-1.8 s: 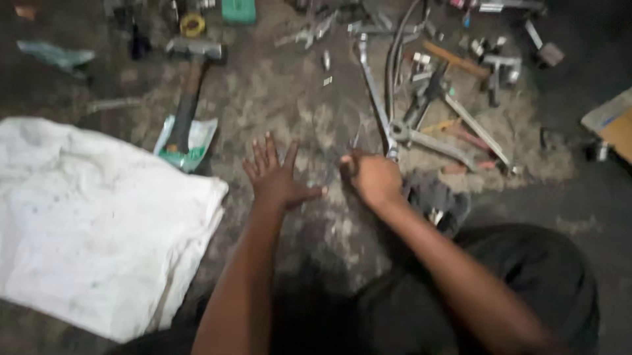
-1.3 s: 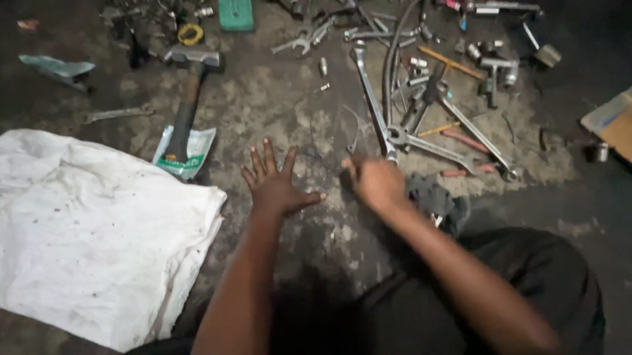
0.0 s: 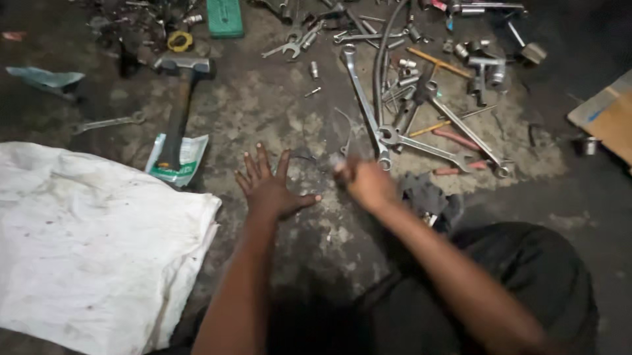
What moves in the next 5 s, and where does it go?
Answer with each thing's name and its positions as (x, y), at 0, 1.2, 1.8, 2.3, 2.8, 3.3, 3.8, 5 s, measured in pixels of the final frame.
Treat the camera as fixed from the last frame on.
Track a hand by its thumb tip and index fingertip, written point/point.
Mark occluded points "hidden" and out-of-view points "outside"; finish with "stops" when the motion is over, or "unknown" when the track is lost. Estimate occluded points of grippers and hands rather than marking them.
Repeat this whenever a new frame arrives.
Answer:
thin dark metal ring: (298, 177) (303, 183) (312, 177) (308, 181) (308, 183) (308, 182) (310, 184) (314, 178)
left hand: (320, 199)/(286, 145) (321, 207)/(293, 150) (326, 204)/(305, 147) (324, 205)/(302, 149) (324, 204)/(304, 149) (327, 205)/(306, 153) (324, 203)/(306, 151) (334, 197)/(319, 148)
right hand: (333, 174)/(343, 175) (374, 187)/(365, 170) (357, 187)/(348, 168) (352, 185)/(345, 175) (342, 188)/(339, 180) (348, 197)/(345, 191) (348, 184)/(345, 174) (350, 185)/(345, 178)

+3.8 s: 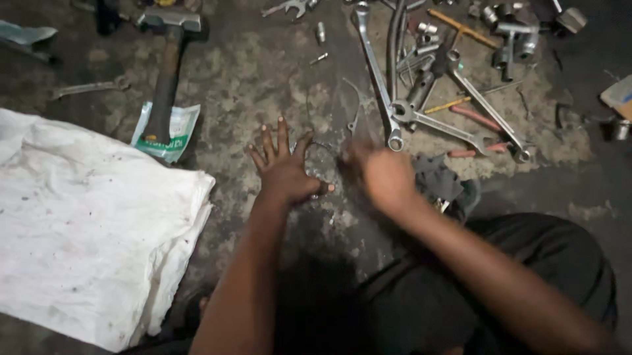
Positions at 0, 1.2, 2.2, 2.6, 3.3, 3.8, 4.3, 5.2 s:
left hand: (326, 189)/(309, 133) (337, 183)/(323, 130) (334, 189)/(321, 135) (337, 188)/(320, 133) (337, 184)/(322, 129) (333, 188)/(319, 138) (335, 185)/(320, 132) (334, 178)/(317, 125)
right hand: (353, 170)/(351, 159) (354, 171)/(350, 163) (351, 184)/(345, 177) (353, 190)/(344, 175) (352, 182)/(346, 172) (361, 169)/(354, 159) (354, 174)/(350, 165) (356, 164)/(359, 165)

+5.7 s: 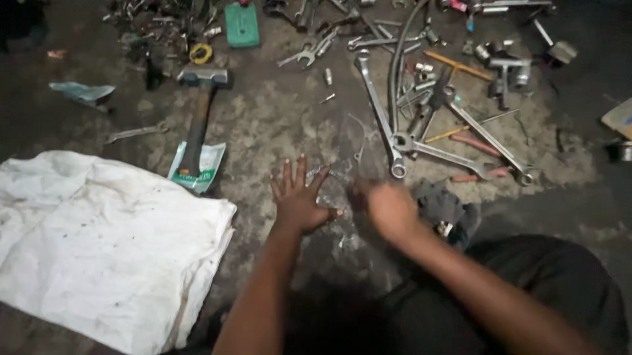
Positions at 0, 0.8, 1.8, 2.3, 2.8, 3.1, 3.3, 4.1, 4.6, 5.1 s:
large silver combination wrench: (441, 156) (441, 156) (449, 157) (421, 192) (398, 211) (393, 205) (409, 185) (400, 193) (395, 219) (403, 198)
flat steel blade: hidden (396, 221) (407, 243) stops
left hand: (341, 212)/(324, 163) (343, 212)/(326, 164) (344, 212)/(328, 164) (340, 213)/(323, 164) (337, 216)/(320, 167) (339, 214)/(321, 165) (339, 212)/(320, 166) (340, 211)/(323, 162) (337, 218)/(321, 168) (336, 223)/(318, 175)
right hand: (362, 204)/(355, 197) (379, 182)/(379, 194) (420, 152)/(424, 145) (383, 180)/(398, 185) (363, 200)/(383, 207) (360, 195)/(381, 203) (378, 163)/(384, 177) (368, 179)/(380, 191) (360, 207)/(378, 221) (380, 173)/(382, 186)

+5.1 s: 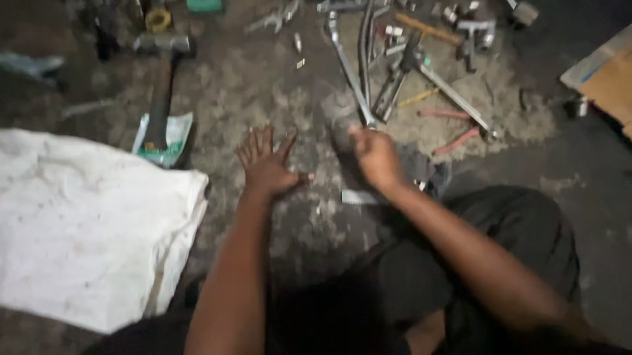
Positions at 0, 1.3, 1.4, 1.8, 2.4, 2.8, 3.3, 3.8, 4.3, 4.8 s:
large silver combination wrench: (375, 151) (369, 169) (364, 155) (379, 136) (372, 163) (367, 166) (374, 137) (368, 165) (371, 161) (374, 141)
left hand: (313, 183)/(293, 136) (313, 174)/(296, 125) (313, 172)/(296, 123) (314, 171)/(296, 119) (314, 174)/(297, 123) stops
right hand: (353, 128)/(357, 143) (330, 152)/(343, 163) (333, 151)/(352, 157) (346, 118)/(363, 137) (340, 142)/(355, 152) (339, 162)/(352, 165) (352, 112)/(352, 125) (335, 155)/(354, 162) (341, 145)/(358, 153) (340, 128)/(350, 141)

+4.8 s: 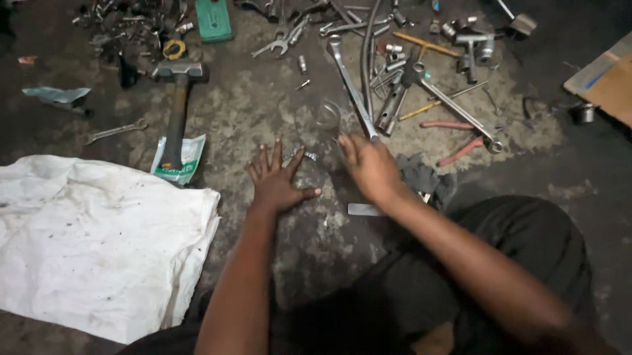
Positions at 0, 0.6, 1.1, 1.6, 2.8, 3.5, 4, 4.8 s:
large silver combination wrench: (373, 163) (372, 173) (368, 157) (367, 194) (369, 179) (368, 179) (394, 177) (383, 161)
left hand: (319, 198)/(302, 151) (321, 194)/(303, 146) (320, 199)/(301, 154) (318, 205)/(300, 160) (319, 195)/(300, 146) (322, 193)/(301, 144) (311, 191)/(286, 143) (318, 195)/(289, 148)
right hand: (340, 152)/(350, 164) (339, 155)/(349, 161) (347, 137)/(352, 149) (336, 185)/(351, 186) (339, 168)/(350, 172) (336, 169)/(351, 176) (369, 176)/(377, 171) (354, 154)/(367, 159)

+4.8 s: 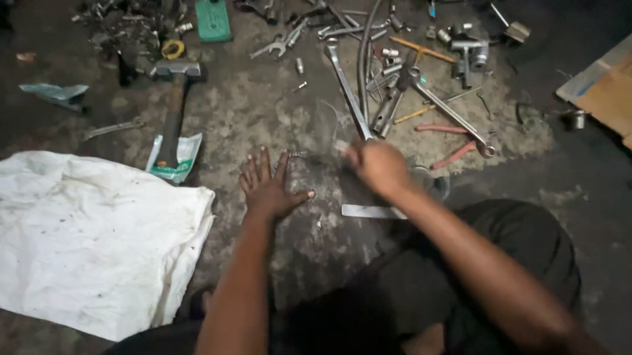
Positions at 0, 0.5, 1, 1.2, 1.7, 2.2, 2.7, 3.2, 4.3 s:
large silver combination wrench: (377, 165) (374, 170) (366, 190) (368, 174) (364, 186) (366, 166) (365, 197) (363, 178) (370, 169)
right hand: (348, 158)/(362, 163) (345, 169)/(347, 167) (341, 186)/(346, 181) (339, 164)/(346, 170) (331, 181)/(344, 184) (342, 157)/(347, 161) (338, 186)/(351, 190) (337, 159)/(349, 168) (344, 157)/(351, 163)

